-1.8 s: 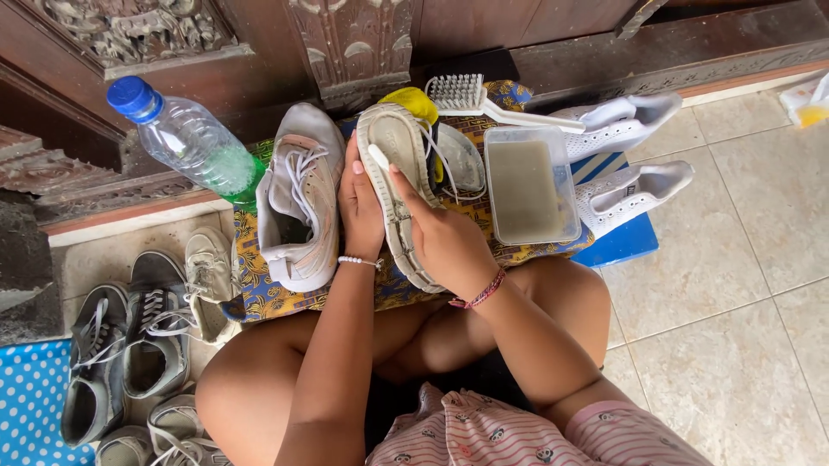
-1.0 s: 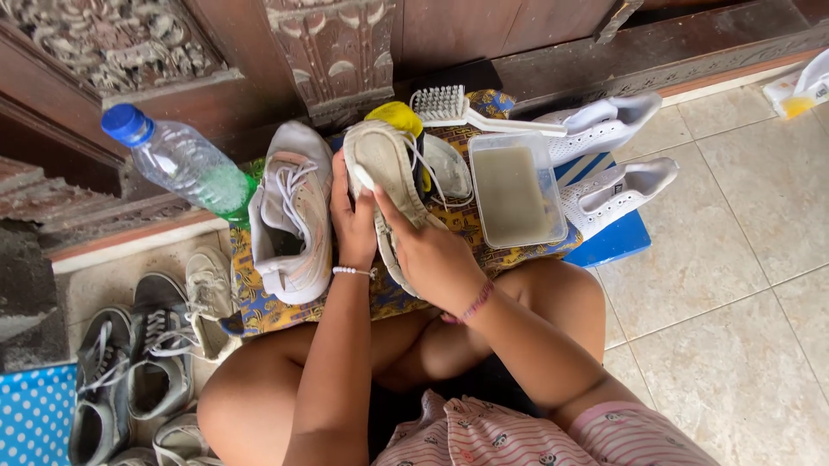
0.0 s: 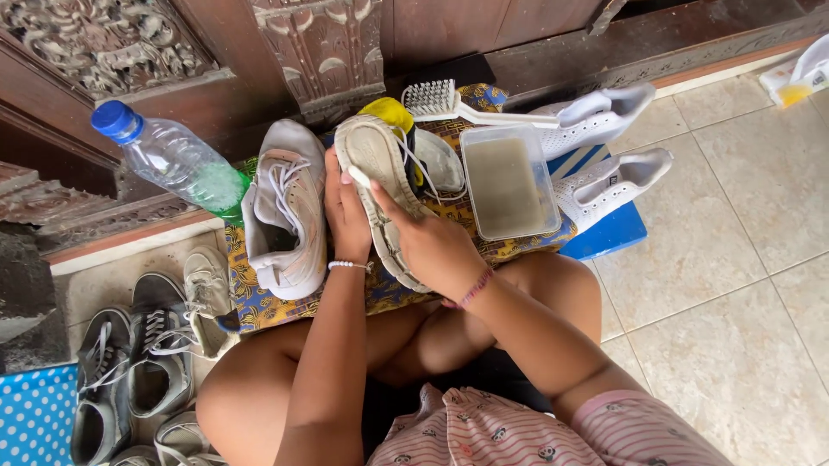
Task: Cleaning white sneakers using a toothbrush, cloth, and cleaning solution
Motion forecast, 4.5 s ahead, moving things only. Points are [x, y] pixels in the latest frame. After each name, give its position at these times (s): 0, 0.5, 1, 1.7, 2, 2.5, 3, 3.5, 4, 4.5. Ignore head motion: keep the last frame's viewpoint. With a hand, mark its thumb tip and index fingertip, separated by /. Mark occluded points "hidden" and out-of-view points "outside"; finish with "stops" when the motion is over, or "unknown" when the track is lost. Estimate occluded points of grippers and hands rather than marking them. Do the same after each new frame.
white toothbrush: [365, 181] [378, 205] [371, 149] [367, 145] [389, 201] [380, 171] [376, 150] [405, 192] [405, 201] [376, 147]
left hand: [346, 176]/[344, 146] [350, 175]/[350, 144] [363, 179]/[342, 147] [362, 179]/[337, 148] [362, 176]/[336, 143] [363, 178]/[337, 146] [365, 185]/[337, 153] [358, 188]/[335, 157] [368, 181]/[336, 151] [363, 177]/[330, 145]
right hand: [409, 230]/[381, 182] [416, 249]/[390, 203] [408, 209]/[385, 158] [404, 199]/[383, 152] [426, 247]/[402, 201] [415, 226]/[393, 178] [409, 204]/[387, 159] [435, 241]/[413, 192] [434, 256]/[411, 207] [401, 203]/[382, 153]

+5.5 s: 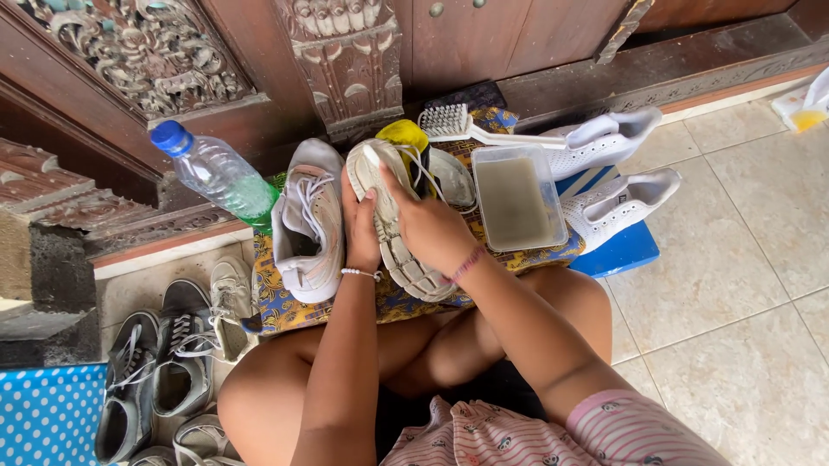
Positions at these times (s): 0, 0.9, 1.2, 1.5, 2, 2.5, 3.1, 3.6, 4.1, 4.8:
white toothbrush: [377, 162] [365, 193] [357, 157] [365, 163] [388, 146] [414, 247] [392, 226] [388, 176] [398, 226] [403, 233]
yellow and black sneaker with beige sole: [394, 215] [397, 215] [400, 219] [398, 218] [399, 212] [401, 211] [400, 209] [394, 191] stops
left hand: [374, 189]/[349, 158] [377, 192]/[354, 159] [379, 193]/[352, 161] [375, 195]/[351, 162] [375, 193]/[353, 159] [358, 191]/[351, 160] [358, 187]/[352, 159] [369, 166]/[345, 143] [360, 168]/[343, 146] [357, 168]/[343, 145]
right hand: [406, 216]/[385, 169] [400, 232]/[375, 195] [384, 203]/[365, 168] [397, 212]/[373, 172] [413, 194]/[396, 156] [445, 292]/[420, 248] [428, 266]/[402, 226] [414, 218]/[393, 179] [425, 268]/[403, 223] [426, 275]/[409, 233]

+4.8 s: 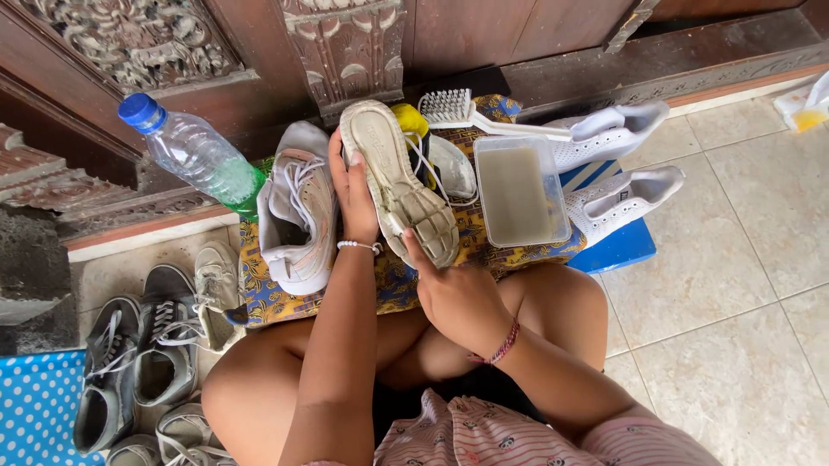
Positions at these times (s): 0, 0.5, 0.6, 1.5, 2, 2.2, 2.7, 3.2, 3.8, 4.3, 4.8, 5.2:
white toothbrush: [400, 227] [373, 168] [387, 197] [401, 230] [391, 206] [403, 237] [400, 236] [396, 217] [402, 206] [410, 226] [403, 209] [388, 183]
left hand: [351, 154]/[336, 128] [352, 157]/[336, 131] [351, 156]/[336, 131] [350, 156]/[337, 129] [357, 157]/[337, 131] [359, 155]/[338, 130] [354, 157]/[336, 132] [368, 160]/[333, 132] [361, 161]/[333, 133] stops
right hand: [423, 272]/[406, 227] [397, 215]/[383, 175] [410, 236]/[394, 200] [428, 265]/[404, 227] [420, 243]/[393, 205] [436, 268]/[409, 235] [434, 268]/[409, 237] [443, 276]/[422, 247] [423, 236]/[405, 201] [437, 257]/[414, 223] [432, 245]/[406, 210] [418, 220]/[393, 184]

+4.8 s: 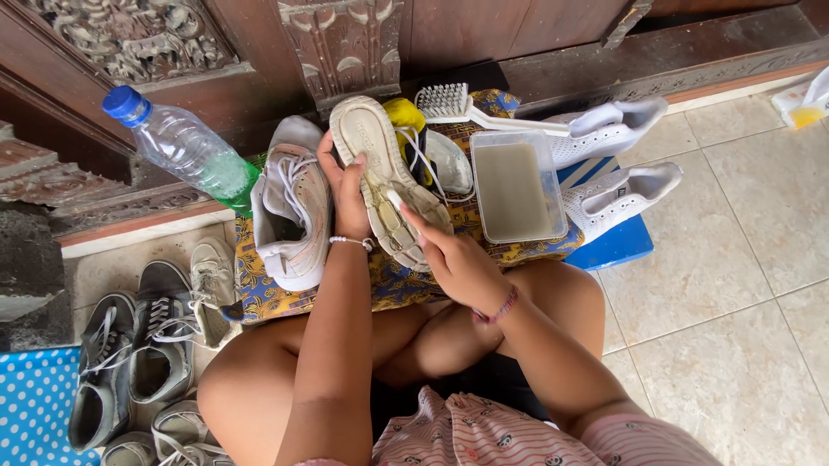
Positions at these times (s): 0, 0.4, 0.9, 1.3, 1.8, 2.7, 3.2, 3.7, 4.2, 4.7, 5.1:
white toothbrush: [400, 206] [385, 179] [383, 217] [375, 199] [373, 182] [403, 209] [394, 200] [393, 163] [373, 113] [391, 165] [388, 157]
right hand: [429, 242]/[403, 207] [415, 217]/[390, 180] [420, 248]/[388, 212] [406, 237]/[379, 200] [403, 220]/[378, 182] [430, 249]/[404, 211] [423, 238]/[398, 200] [419, 204]/[396, 166] [399, 158]/[378, 119] [412, 204]/[392, 162] [407, 203]/[389, 161]

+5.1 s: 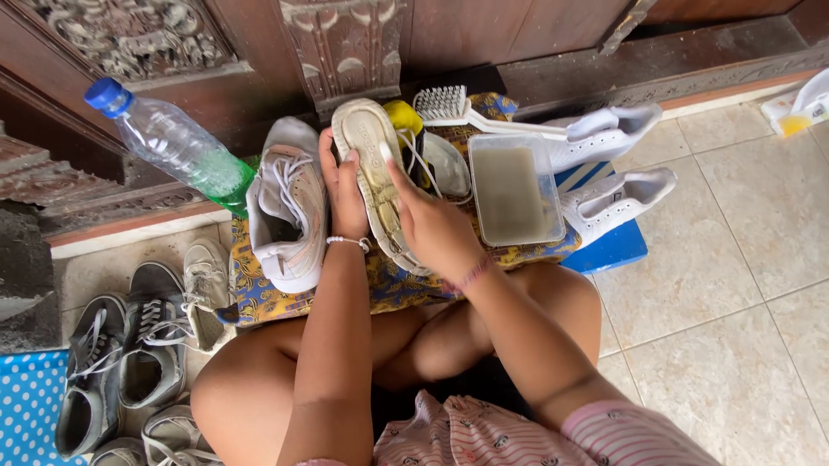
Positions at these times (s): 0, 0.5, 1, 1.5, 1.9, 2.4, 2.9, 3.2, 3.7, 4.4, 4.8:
white toothbrush: [389, 158] [393, 207] [402, 204] [397, 210] [402, 211] [405, 210] [405, 211] [404, 209] [404, 211] [397, 144] [378, 131]
plastic bottle with blue cap and green liquid: [174, 146] [174, 146] [174, 146] [179, 132] [208, 150] [229, 173] [199, 166] [216, 162] [213, 145] stops
left hand: [348, 154]/[329, 130] [345, 154]/[326, 129] [304, 221]/[309, 213] [253, 168]/[213, 153] [267, 179]/[229, 159] [282, 203]/[251, 181] [252, 204]/[218, 173] [263, 189]/[219, 154] [249, 182]/[210, 143] [384, 202]/[342, 168] [382, 182]/[337, 148]
right hand: [407, 205]/[389, 162] [416, 245]/[393, 207] [426, 238]/[406, 204] [420, 244]/[395, 209] [423, 244]/[399, 208] [425, 244]/[401, 207] [424, 239]/[401, 203] [423, 245]/[400, 205] [422, 245]/[401, 206] [420, 186]/[396, 148] [407, 169]/[381, 132]

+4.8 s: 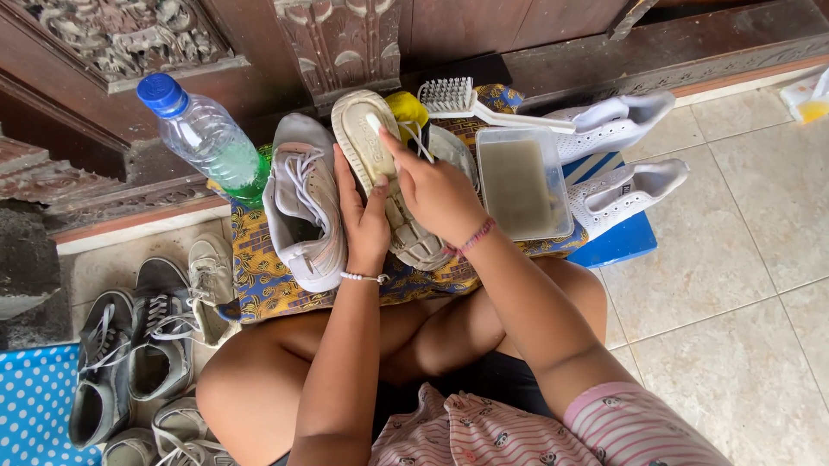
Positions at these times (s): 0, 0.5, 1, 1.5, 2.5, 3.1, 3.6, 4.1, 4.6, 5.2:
white toothbrush: [378, 128] [385, 175] [371, 136] [368, 121] [415, 205] [405, 228] [404, 226] [398, 209] [396, 203] [405, 186]
left hand: [384, 180]/[337, 145] [383, 182]/[334, 142] [384, 184]/[335, 144] [382, 182]/[337, 144] [373, 180]/[334, 147] [354, 179]/[334, 147] [358, 180]/[335, 147] stops
right hand: [408, 168]/[381, 130] [413, 209]/[387, 174] [402, 181]/[377, 141] [396, 164]/[374, 127] [440, 240]/[419, 204] [434, 269]/[410, 228] [431, 266]/[408, 226] [427, 245]/[403, 207] [425, 242]/[402, 203] [430, 227]/[413, 185]

